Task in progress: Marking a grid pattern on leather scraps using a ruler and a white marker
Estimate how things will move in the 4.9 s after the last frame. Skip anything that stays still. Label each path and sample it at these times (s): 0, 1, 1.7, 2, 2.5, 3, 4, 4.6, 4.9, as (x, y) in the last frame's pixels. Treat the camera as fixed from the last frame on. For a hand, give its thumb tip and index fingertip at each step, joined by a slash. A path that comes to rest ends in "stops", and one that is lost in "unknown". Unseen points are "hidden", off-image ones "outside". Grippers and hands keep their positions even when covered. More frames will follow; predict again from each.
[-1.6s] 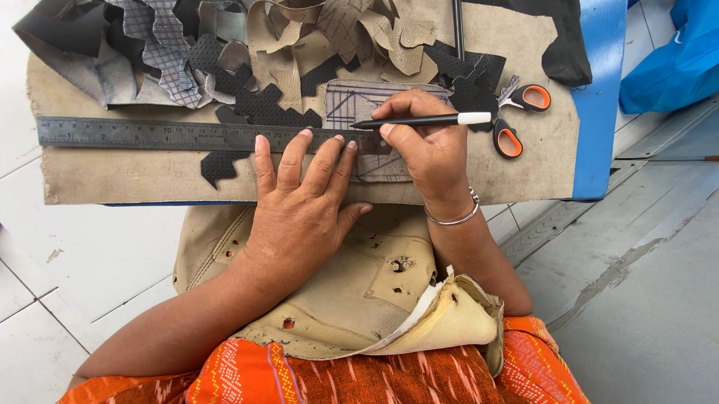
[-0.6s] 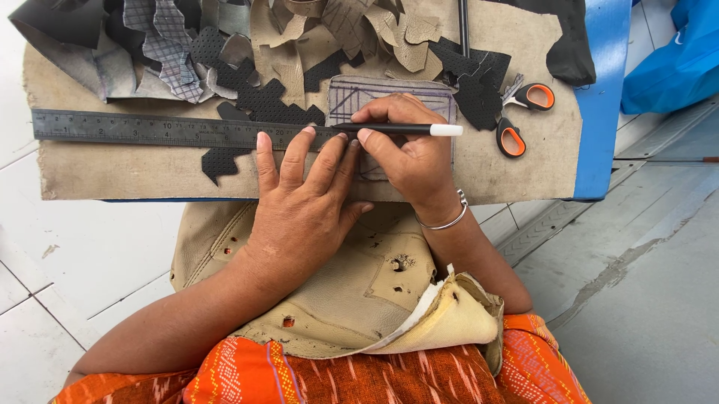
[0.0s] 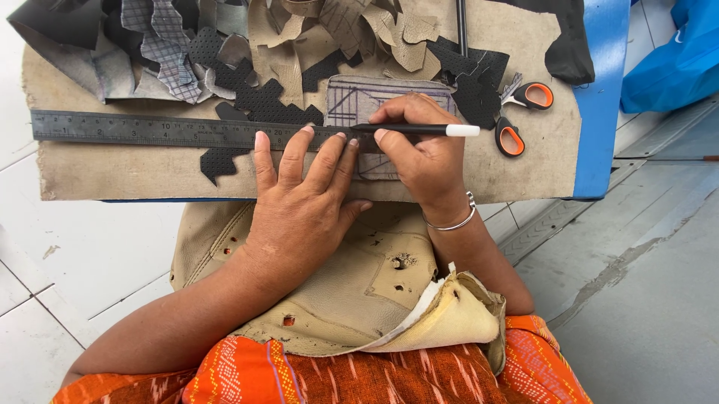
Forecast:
steel ruler: (210, 134) (209, 143) (207, 144) (208, 145) (212, 151) (213, 154) (211, 155) (210, 162) (210, 162)
black marker with white end: (415, 129) (402, 134) (396, 137) (415, 134) (426, 126) (399, 139) (422, 139) (406, 145) (393, 149)
left hand: (368, 202)/(352, 145) (367, 210)/(349, 151) (364, 212)/(349, 153) (365, 211)/(351, 152) (366, 218)/(350, 159) (363, 221)/(349, 162) (362, 221)/(350, 161) (360, 229)/(348, 167) (360, 229)/(348, 167)
right hand: (381, 131)/(377, 123) (368, 140)/(363, 128) (364, 140)/(359, 133) (381, 138)/(377, 133) (389, 135)/(381, 126) (367, 147)/(359, 137) (388, 144)/(383, 136) (370, 152)/(364, 143) (359, 155)/(353, 146)

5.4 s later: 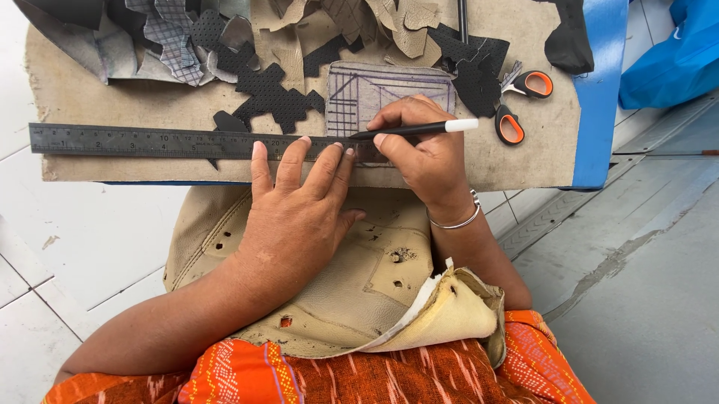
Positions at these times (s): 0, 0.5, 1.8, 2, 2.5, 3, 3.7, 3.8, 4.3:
steel ruler: (210, 145) (212, 144) (209, 152) (208, 150) (206, 136) (317, 88) (308, 81) stops
black marker with white end: (413, 130) (426, 124) (421, 135) (439, 122) (446, 116) (444, 112) (399, 119) (397, 117) (392, 122)
left hand: (360, 216)/(349, 154) (359, 217)/(348, 157) (340, 206)/(346, 162) (322, 190)/(336, 172) (308, 157)/(325, 164) (349, 178)/(359, 177) (338, 160)/(321, 103) stops
right hand: (380, 136)/(374, 130) (390, 133)/(384, 124) (388, 144)/(383, 135) (403, 130)/(397, 116) (414, 123)/(405, 107) (412, 121)/(403, 104) (365, 116)/(361, 103) stops

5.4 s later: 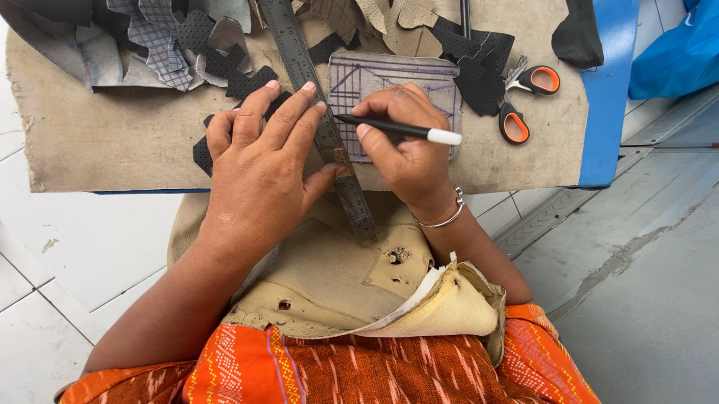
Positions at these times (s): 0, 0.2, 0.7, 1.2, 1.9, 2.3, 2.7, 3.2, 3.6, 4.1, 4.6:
steel ruler: (306, 84) (307, 83) (307, 83) (306, 85) (324, 87) (334, 88) (338, 90) (339, 90) (326, 94) (316, 96) (318, 97)
black marker with white end: (398, 128) (403, 129) (398, 129) (402, 143) (425, 129) (420, 128) (418, 132) (431, 145) (439, 143) (428, 150) (427, 150)
left hand: (337, 166)/(318, 105) (338, 166)/(318, 105) (340, 165)/(319, 106) (339, 164)/(320, 105) (359, 173)/(340, 113) (369, 179)/(350, 116) (369, 179)/(351, 115) (367, 179)/(352, 115) (359, 183)/(341, 119) (354, 185)/(332, 125) (353, 185)/(332, 125)
right hand: (364, 124)/(360, 115) (367, 126)/(363, 116) (362, 126)/(358, 119) (369, 140)/(365, 134) (392, 121)/(388, 110) (390, 122)/(387, 113) (389, 124)/(386, 116) (398, 142)/(395, 138) (402, 142)/(398, 133) (392, 149)/(388, 143) (394, 147)/(391, 144)

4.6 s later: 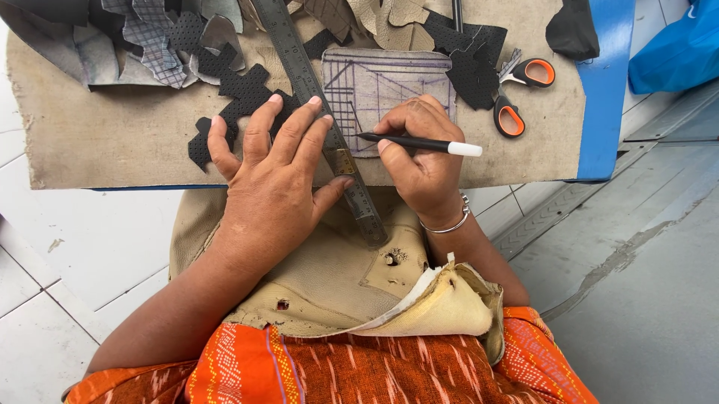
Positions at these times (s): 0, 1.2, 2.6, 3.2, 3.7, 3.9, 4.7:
steel ruler: (309, 92) (309, 90) (295, 79) (325, 75) (317, 78) (316, 79) outside
black marker with white end: (418, 143) (422, 139) (413, 140) (412, 127) (378, 152) (376, 157) (502, 93)
left hand: (346, 180)/(324, 120) (348, 181)/(325, 119) (340, 162)/(311, 99) (368, 196)/(367, 149) (340, 172)/(335, 131) (325, 149)/(334, 122) (328, 146)/(347, 122)
right hand: (384, 140)/(381, 137) (387, 136)/(384, 130) (388, 127)/(383, 97) (383, 123)/(386, 89) (378, 161)/(361, 110) (348, 190)/(357, 114) (494, 92)/(484, 45)

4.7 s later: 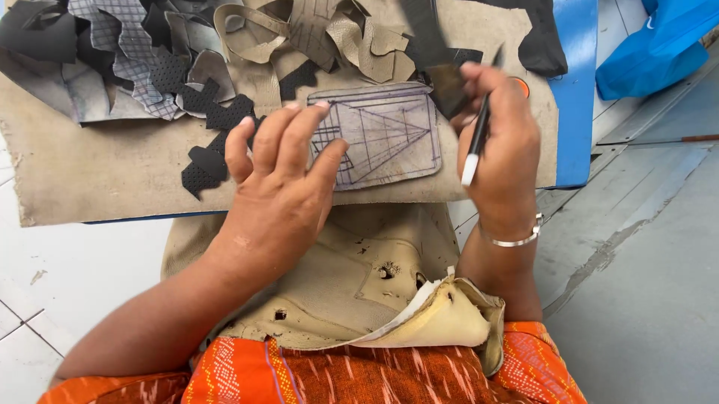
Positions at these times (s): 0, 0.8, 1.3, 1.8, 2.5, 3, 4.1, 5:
steel ruler: (425, 28) (459, 46) (459, 46) (459, 46) (459, 46) (459, 46) (459, 46) (450, 32)
black marker with white end: (482, 118) (418, 122) (411, 126) (410, 124) (422, 131) (411, 132) (425, 142) (497, 109)
left hand: (321, 171)/(338, 149) (344, 167)/(339, 134) (345, 168)/(338, 133) (343, 167)/(338, 134) (340, 156)/(334, 116) (317, 114)/(320, 98) (314, 126)/(321, 116) (340, 153)/(335, 107)
right hand: (475, 117)/(463, 75) (377, 113)/(375, 104) (371, 115)/(369, 107) (372, 111)/(370, 102) (382, 117)/(383, 109) (382, 124)/(380, 110) (392, 137)/(388, 127) (455, 113)/(482, 71)

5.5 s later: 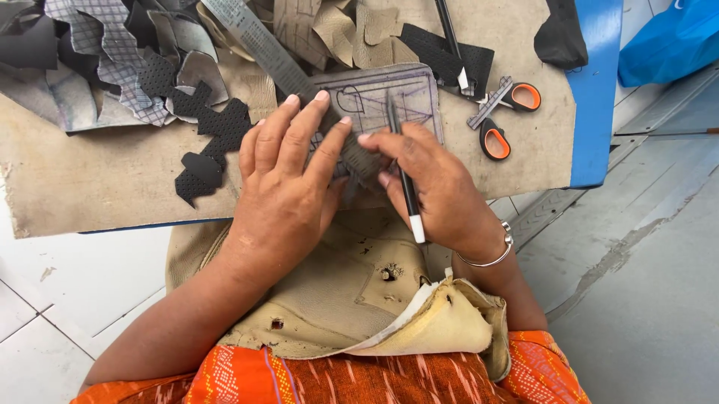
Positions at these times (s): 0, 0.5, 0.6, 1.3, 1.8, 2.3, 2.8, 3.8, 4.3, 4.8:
steel ruler: (294, 85) (296, 91) (296, 90) (305, 97) (305, 99) (305, 100) (306, 99) (306, 103) stops
black marker with white end: (403, 166) (381, 174) (381, 175) (538, 152) (418, 141) (404, 146) (399, 145) (418, 148) (401, 151) (409, 161)
jagged black leather scrap with grey gridded back: hidden hidden hidden (467, 124) (426, 46) stops
left hand: (343, 174)/(348, 127) (338, 164)/(340, 137) (333, 159)/(339, 137) (338, 163)/(337, 135) (342, 166)/(338, 135) (344, 163)/(327, 126) (344, 165)/(329, 127) (344, 169)/(329, 134) stops
right hand: (384, 173)/(365, 142) (355, 181)/(349, 153) (358, 173)/(351, 160) (482, 122)/(510, 105) (393, 133)/(382, 116) (374, 138)/(370, 123) (370, 138)/(366, 123) (386, 142)/(386, 127) (380, 152)/(371, 130) (388, 161)/(379, 145)

